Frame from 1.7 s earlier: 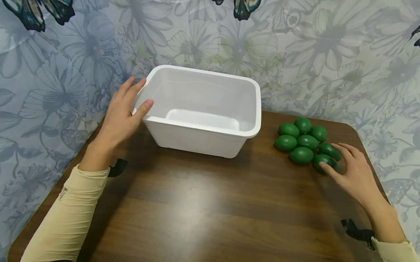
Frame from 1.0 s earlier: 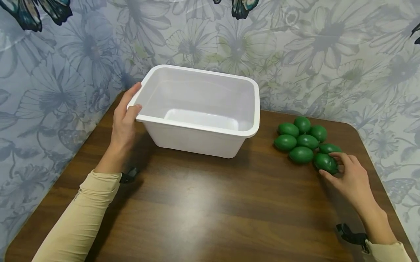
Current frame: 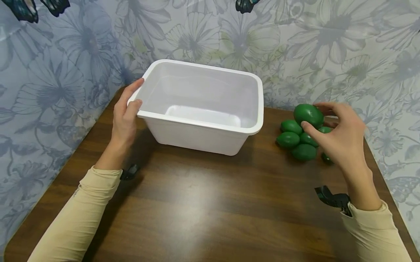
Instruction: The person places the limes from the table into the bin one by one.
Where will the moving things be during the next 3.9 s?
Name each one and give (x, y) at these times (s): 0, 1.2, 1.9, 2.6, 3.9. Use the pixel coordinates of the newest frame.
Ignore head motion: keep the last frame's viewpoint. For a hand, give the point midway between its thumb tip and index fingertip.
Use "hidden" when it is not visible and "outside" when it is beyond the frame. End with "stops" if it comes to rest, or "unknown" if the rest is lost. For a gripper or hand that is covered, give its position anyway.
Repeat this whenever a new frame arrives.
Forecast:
green lime: (308, 116) (243, 114) (237, 123) stops
right hand: (304, 115) (235, 111) (241, 115) (286, 116) (328, 140)

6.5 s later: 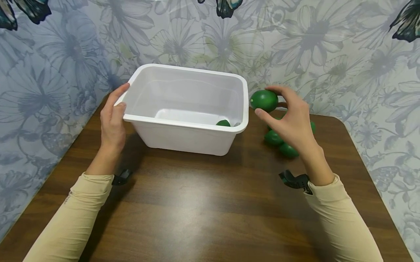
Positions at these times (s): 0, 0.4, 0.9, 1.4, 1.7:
green lime: (264, 101) (239, 103) (229, 116) (220, 122) (220, 122)
right hand: (256, 100) (231, 102) (219, 115) (220, 126) (219, 125)

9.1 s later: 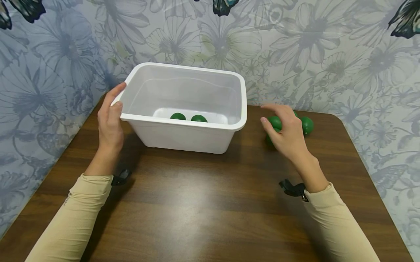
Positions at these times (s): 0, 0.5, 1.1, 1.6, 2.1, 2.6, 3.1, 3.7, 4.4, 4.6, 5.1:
green lime: (294, 138) (294, 138) (294, 138) (294, 143) (299, 132) (284, 119) (268, 115) (241, 111) (221, 122) (220, 123) (205, 123)
right hand: (257, 113) (278, 127) (288, 139) (288, 142) (293, 130) (279, 117) (265, 110) (238, 105) (217, 117) (214, 118) (215, 125)

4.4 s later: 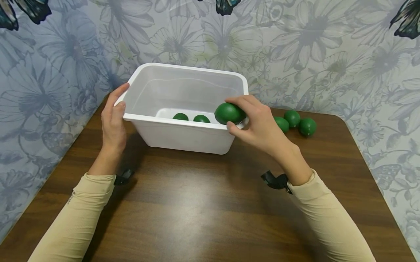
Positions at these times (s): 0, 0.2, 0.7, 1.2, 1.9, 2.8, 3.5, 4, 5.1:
green lime: (230, 114) (229, 115) (214, 115) stops
green lime: (278, 136) (278, 136) (278, 136) (278, 136) (278, 136) (278, 136) (278, 138) (278, 129) (262, 102)
right hand: (222, 113) (220, 114) (221, 121) (241, 107) (265, 115) (272, 132) (269, 136) (271, 128) (256, 101)

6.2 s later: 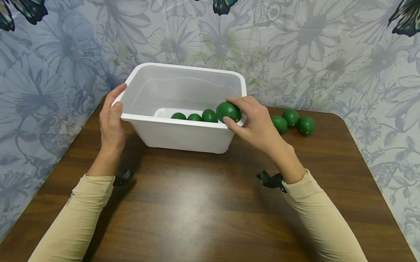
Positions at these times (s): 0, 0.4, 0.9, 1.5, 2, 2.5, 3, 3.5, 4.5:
green lime: (306, 125) (306, 125) (306, 125) (306, 125) (306, 125) (306, 125) (306, 123) (311, 126) (296, 99)
right hand: (221, 110) (223, 110) (243, 101) (266, 104) (283, 104) (293, 108) (296, 120) (305, 122) (287, 96)

